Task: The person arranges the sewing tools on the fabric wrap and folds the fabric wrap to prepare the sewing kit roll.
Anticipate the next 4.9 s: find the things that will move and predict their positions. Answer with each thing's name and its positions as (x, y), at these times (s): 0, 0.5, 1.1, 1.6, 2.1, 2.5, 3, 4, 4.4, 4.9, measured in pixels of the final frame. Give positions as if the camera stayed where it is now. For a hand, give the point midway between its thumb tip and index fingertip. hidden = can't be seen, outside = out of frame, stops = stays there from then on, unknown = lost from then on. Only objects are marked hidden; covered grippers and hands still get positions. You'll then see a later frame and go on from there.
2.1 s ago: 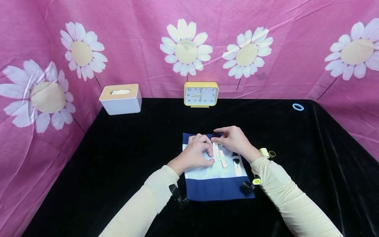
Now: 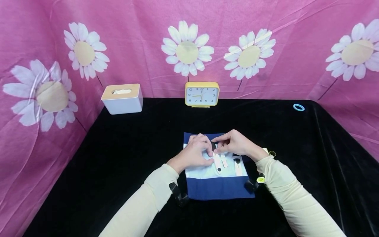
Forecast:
left hand: (216, 161) (216, 161) (215, 161) (214, 161) (202, 158) (202, 157) (202, 157) (203, 157) (206, 161) (206, 162)
right hand: (218, 148) (218, 151) (219, 152) (220, 154) (219, 154) (219, 153) (227, 141) (274, 145) (278, 149) (281, 154)

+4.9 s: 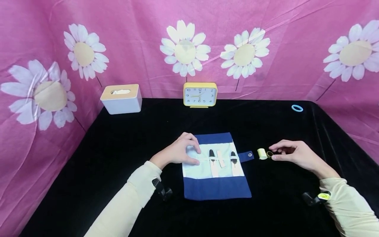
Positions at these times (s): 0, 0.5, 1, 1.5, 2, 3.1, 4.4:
gold ring thimble: (269, 154) (269, 154) (269, 153) (269, 152) (260, 143) (208, 149) (202, 150)
right hand: (278, 154) (277, 155) (277, 155) (276, 153) (267, 144) (212, 152) (208, 151)

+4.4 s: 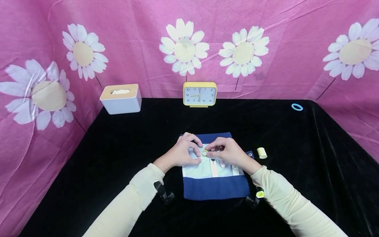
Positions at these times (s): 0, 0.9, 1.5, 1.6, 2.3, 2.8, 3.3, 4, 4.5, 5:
gold ring thimble: (205, 153) (203, 153) (203, 154) (203, 154) (204, 154) (203, 156) (204, 159) stops
left hand: (203, 162) (203, 161) (204, 161) (204, 161) (203, 161) (203, 161) (203, 161) (202, 162) (197, 163) (190, 164)
right hand: (210, 153) (209, 154) (208, 154) (208, 154) (209, 155) (208, 157) (209, 161) (209, 162) (213, 157) (237, 144)

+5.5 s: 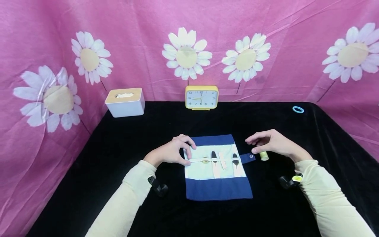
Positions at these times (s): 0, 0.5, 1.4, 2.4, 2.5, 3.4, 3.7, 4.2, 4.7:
pale yellow thread spool: (264, 155) (264, 155) (263, 154) (263, 154) (263, 153) (263, 152) (261, 151) (259, 149) (241, 140)
right hand: (255, 147) (270, 154) (269, 155) (269, 154) (269, 154) (269, 152) (268, 152) (266, 149) (246, 140)

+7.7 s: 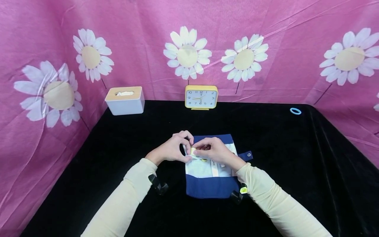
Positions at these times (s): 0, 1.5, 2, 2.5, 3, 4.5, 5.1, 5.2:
left hand: (193, 160) (194, 158) (193, 158) (192, 159) (193, 160) (186, 148) (162, 121) (160, 120)
right hand: (197, 151) (197, 150) (197, 150) (197, 151) (197, 153) (202, 149) (241, 127) (246, 125)

